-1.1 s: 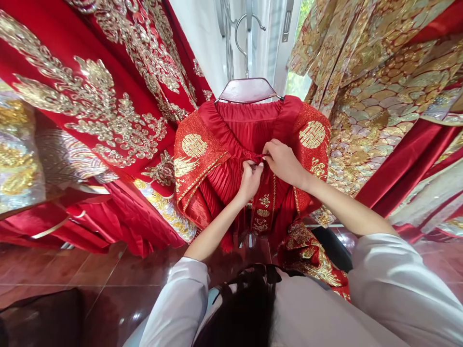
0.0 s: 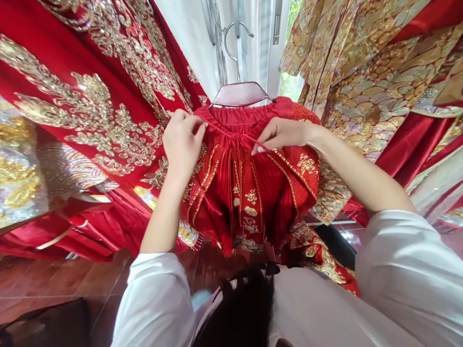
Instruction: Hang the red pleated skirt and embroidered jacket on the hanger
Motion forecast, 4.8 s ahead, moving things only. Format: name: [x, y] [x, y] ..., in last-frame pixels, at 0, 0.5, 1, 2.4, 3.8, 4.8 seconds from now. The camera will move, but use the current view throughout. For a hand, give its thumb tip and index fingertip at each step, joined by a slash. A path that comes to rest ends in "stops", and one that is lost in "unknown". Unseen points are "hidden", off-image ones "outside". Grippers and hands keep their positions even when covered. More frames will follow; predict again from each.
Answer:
left hand: [208, 127]/[207, 128] [244, 131]/[244, 133] [226, 137]/[226, 139] [223, 136]/[220, 139] [202, 96]/[198, 120] [190, 112]/[195, 129]
right hand: [256, 148]/[257, 151] [250, 126]/[240, 128] [261, 131]/[262, 133] [261, 130]/[266, 133] unknown

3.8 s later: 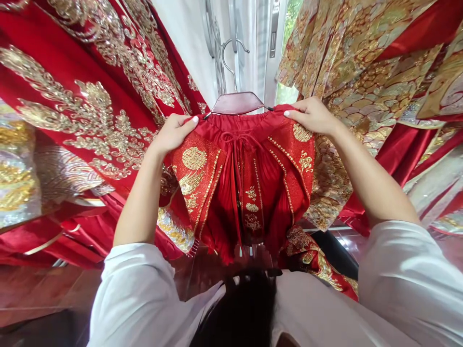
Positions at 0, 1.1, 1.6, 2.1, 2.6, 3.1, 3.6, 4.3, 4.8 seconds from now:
red pleated skirt: [245, 181] [249, 177] [246, 176] [230, 162] stops
red jacket with gold embroidery: [315, 258] [315, 258] [315, 258] [315, 258] [317, 274] [298, 249] [228, 217] [173, 209] [202, 173]
left hand: [199, 105]/[196, 127] [188, 119]/[193, 135] [203, 106]/[196, 124] [264, 207]/[264, 203] [306, 250]/[302, 243] [266, 249]/[260, 245] [226, 231]/[224, 220] [146, 174]/[143, 179] [210, 96]/[206, 104]

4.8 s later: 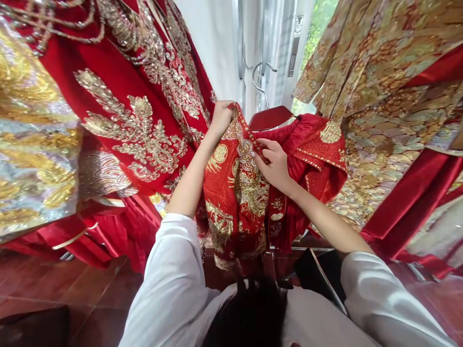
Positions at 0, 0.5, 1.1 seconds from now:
red pleated skirt: [304, 169] [304, 169] [293, 195]
red jacket with gold embroidery: [235, 188] [238, 195] [241, 197]
left hand: [234, 111]/[231, 118] [243, 134]/[237, 140] [252, 131]/[254, 128]
right hand: [254, 154]/[259, 165] [246, 154]/[255, 164] [297, 116]/[297, 123]

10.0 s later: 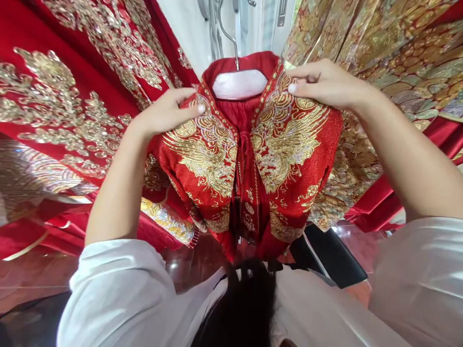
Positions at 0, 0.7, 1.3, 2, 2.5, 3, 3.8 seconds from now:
left hand: [207, 106]/[196, 116] [234, 193]/[223, 180] [216, 210]/[220, 207] [252, 207]/[253, 205] [219, 226]/[221, 225] [240, 232]/[237, 231] [248, 227]/[244, 221]
right hand: [309, 68]/[290, 109] [267, 184]/[272, 172] [269, 172]/[271, 164] [251, 182]/[248, 177] [272, 234]/[273, 231] unknown

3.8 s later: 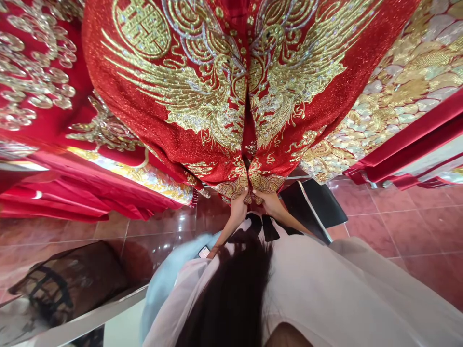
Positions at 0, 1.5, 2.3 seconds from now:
left hand: [247, 186]/[243, 181] [249, 187]/[246, 188] [250, 189]/[245, 194]
right hand: [252, 191]/[255, 182] [253, 195]/[254, 204] [249, 191]/[251, 198]

